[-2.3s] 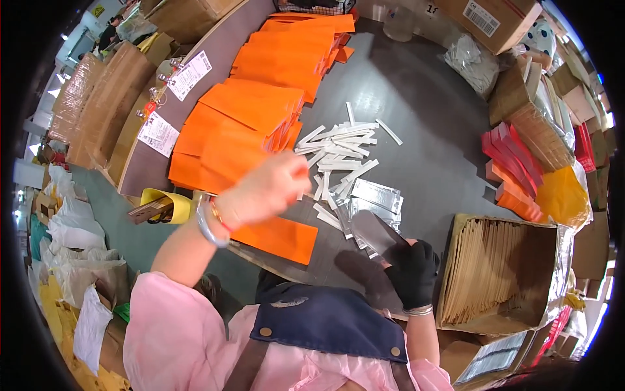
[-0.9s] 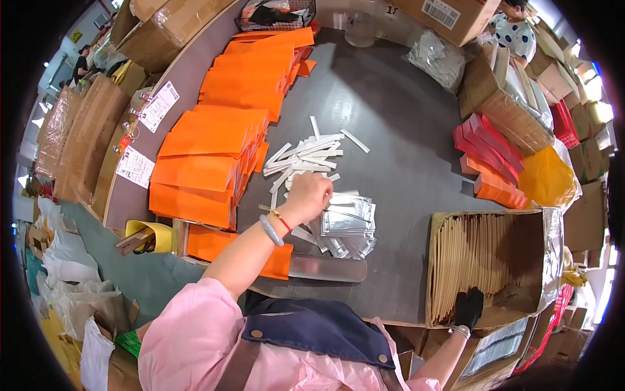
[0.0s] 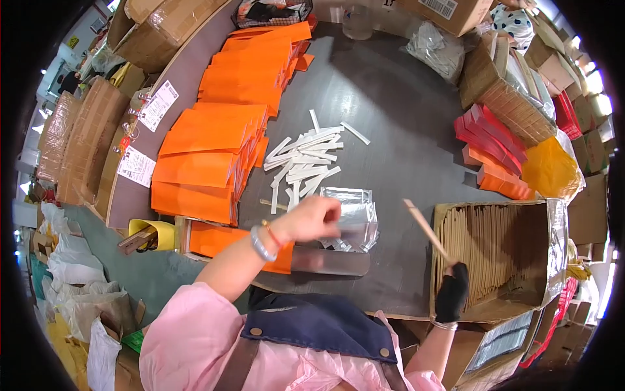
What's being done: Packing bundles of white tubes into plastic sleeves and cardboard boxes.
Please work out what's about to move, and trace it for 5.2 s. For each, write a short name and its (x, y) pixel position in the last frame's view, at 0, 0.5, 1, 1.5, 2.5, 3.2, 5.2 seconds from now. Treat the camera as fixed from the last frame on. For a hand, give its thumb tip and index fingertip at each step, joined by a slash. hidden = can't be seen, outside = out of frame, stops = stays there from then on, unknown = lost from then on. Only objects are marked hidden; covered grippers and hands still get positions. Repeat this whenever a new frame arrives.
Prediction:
metal scoop guide: (332, 262) (332, 262) (336, 265) (342, 253) (332, 262) stops
pair of wooden chopsticks: (429, 233) (332, 256) hidden hidden hidden hidden hidden
clear packet with white toothpick sachet: (347, 225) (322, 265) hidden hidden hidden hidden hidden
left hand: (336, 235)/(330, 221) (307, 278)/(310, 244) (307, 270)/(315, 265) (295, 256)/(274, 219) (308, 185)/(301, 187) (342, 221)/(337, 211) (304, 278)/(314, 247)
right hand: (446, 267)/(445, 262) (360, 266)/(359, 258) (336, 276)/(344, 253) (356, 275)/(371, 250) (467, 278)/(477, 274) (467, 279)/(471, 275) (348, 265)/(350, 258)

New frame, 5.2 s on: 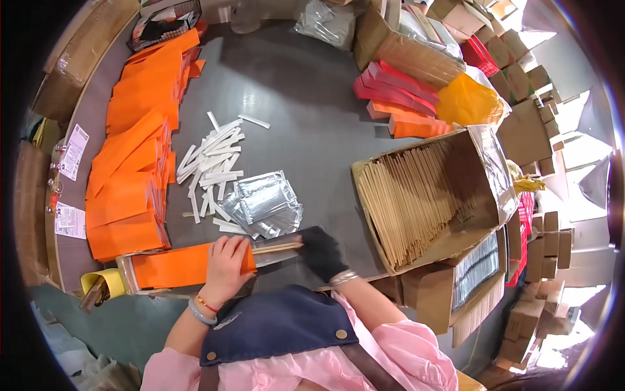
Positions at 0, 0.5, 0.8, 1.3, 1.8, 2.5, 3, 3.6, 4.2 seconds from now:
metal scoop guide: (277, 251) (284, 243) (288, 241) (256, 259) (277, 256) (277, 256) (277, 256) (274, 255) (276, 250)
orange paper sleeve: (190, 266) (149, 241) hidden hidden hidden hidden hidden hidden hidden
orange paper sleeve: hidden (208, 264) (208, 264) (173, 263) (176, 264) (176, 264) (179, 264) (170, 262) hidden
pair of wooden chopsticks: hidden hidden hidden hidden hidden (426, 189) (275, 250) hidden hidden
clear packet with white toothpick sachet: hidden hidden hidden hidden hidden (265, 239) (266, 261) hidden hidden
left hand: (253, 275)/(250, 241) (196, 253)/(206, 238) (217, 245)/(197, 220) (237, 255)/(210, 227) (227, 211)/(224, 210) (263, 242)/(255, 236) (255, 277)/(246, 244) (242, 262)/(246, 255) (239, 258)/(208, 230)
right hand: (291, 250)/(290, 242) (291, 262)/(296, 238) (298, 261)/(305, 232) (255, 275)/(252, 243) (411, 226)/(418, 219) (424, 227)/(424, 226) (305, 251)/(299, 242) (287, 267)/(287, 238) (293, 265)/(300, 235)

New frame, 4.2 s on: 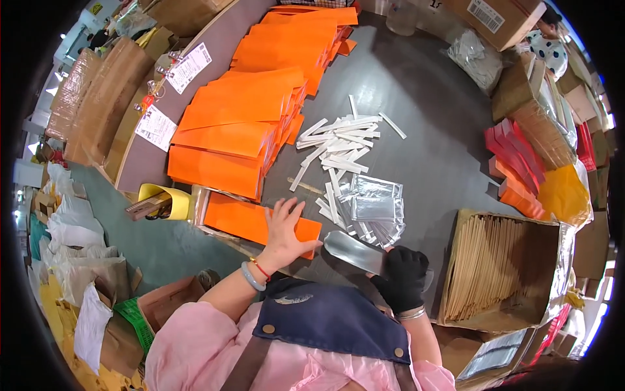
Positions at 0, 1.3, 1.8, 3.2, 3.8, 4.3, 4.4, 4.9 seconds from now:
clear packet with white toothpick sachet: hidden (378, 210) (344, 254) hidden hidden hidden hidden hidden
clear packet with white toothpick sachet: hidden hidden hidden hidden hidden (374, 216) (372, 216) (357, 244)
left hand: (318, 244)/(302, 204) (364, 219)/(364, 210) (316, 263)/(324, 231) (318, 244)/(302, 205) (325, 206)/(327, 204) (365, 219)/(368, 205) (363, 219)/(367, 205) (346, 247)/(346, 234)
right hand: (367, 275)/(389, 251) (477, 291)/(482, 291) (403, 275)/(400, 265) (367, 274)/(385, 250) (431, 263)/(444, 253) (470, 287)/(471, 287) stops

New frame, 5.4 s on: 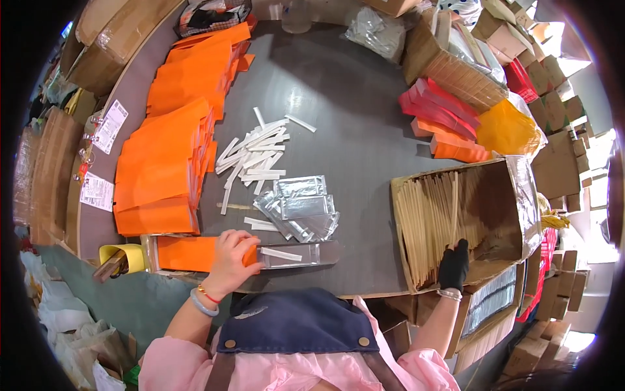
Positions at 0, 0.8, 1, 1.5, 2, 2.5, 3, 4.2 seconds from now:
metal scoop guide: (301, 255) (301, 255) (305, 256) (313, 245) (285, 254) (304, 255) (304, 255) (303, 240)
orange paper sleeve: (200, 254) (209, 250) (215, 255) hidden hidden hidden hidden hidden
orange paper sleeve: hidden hidden hidden (205, 252) (205, 252) (205, 252) (205, 252) (193, 240)
pair of wooden chopsticks: (454, 210) (290, 241) hidden hidden hidden hidden hidden hidden
left hand: (263, 267)/(260, 242) (288, 265)/(290, 235) (280, 264)/(287, 252) (266, 254)/(238, 221) (269, 227)/(259, 203) (289, 198)/(286, 197) (301, 241)/(298, 231) (247, 247)/(254, 240)
right hand: (446, 248)/(450, 243) (293, 260)/(296, 247) (304, 270)/(308, 242) (322, 265)/(334, 239) (290, 267)/(291, 240) (437, 251)/(447, 246) (452, 252)/(458, 244) (329, 261)/(332, 234)

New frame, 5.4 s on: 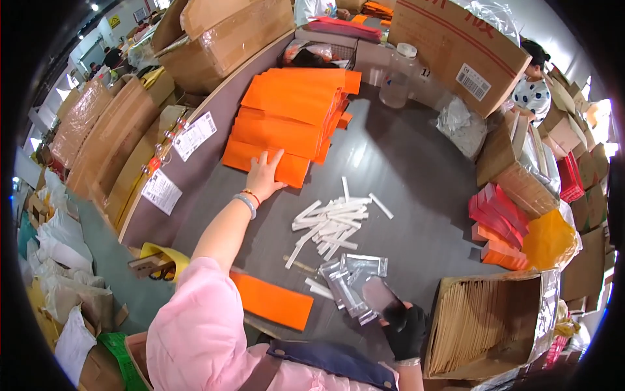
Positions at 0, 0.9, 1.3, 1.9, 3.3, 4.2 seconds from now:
metal scoop guide: (384, 301) (343, 321) (340, 319) (340, 319) (347, 314) (320, 316)
stack of orange sleeves: (278, 132) (248, 209) stops
orange paper sleeve: (269, 300) (269, 300) (269, 300) (269, 300) (259, 289) hidden
left hand: (282, 186)/(281, 149) (312, 313)/(293, 277) (301, 262)/(293, 249) (358, 280)/(363, 270) (311, 309)/(315, 306) (310, 312)/(297, 276)
right hand: (381, 323)/(401, 306) (349, 339)/(363, 317) (371, 323)/(384, 307) (457, 342)/(464, 339) (353, 336)/(369, 315) (316, 331)/(329, 304)

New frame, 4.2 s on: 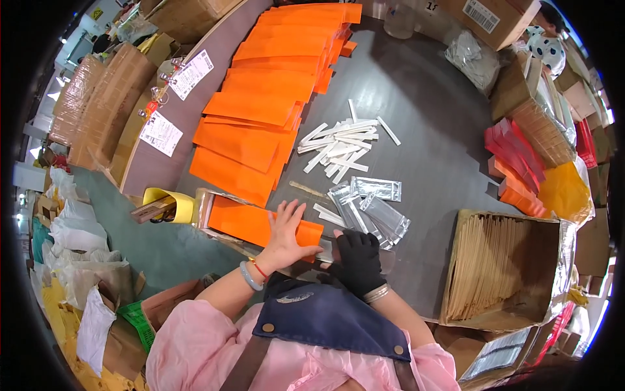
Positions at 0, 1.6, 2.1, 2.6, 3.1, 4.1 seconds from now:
metal scoop guide: (330, 252) (359, 256) (359, 256) (376, 237) (354, 258) (353, 256)
orange paper sleeve: (259, 225) (262, 225) (268, 231) (254, 181) hidden hidden
pair of wooden chopsticks: hidden (394, 237) (359, 252) hidden hidden hidden
left hand: (319, 246)/(303, 206) (341, 259)/(346, 246) (331, 264)/(342, 236) (304, 213)/(308, 207) (320, 249)/(302, 207) (332, 194)/(331, 191)
right hand: (326, 267)/(339, 235) (422, 263)/(422, 254) (376, 261)/(378, 253) (376, 267)/(396, 245) (361, 277)/(378, 252) (474, 287)/(479, 284)

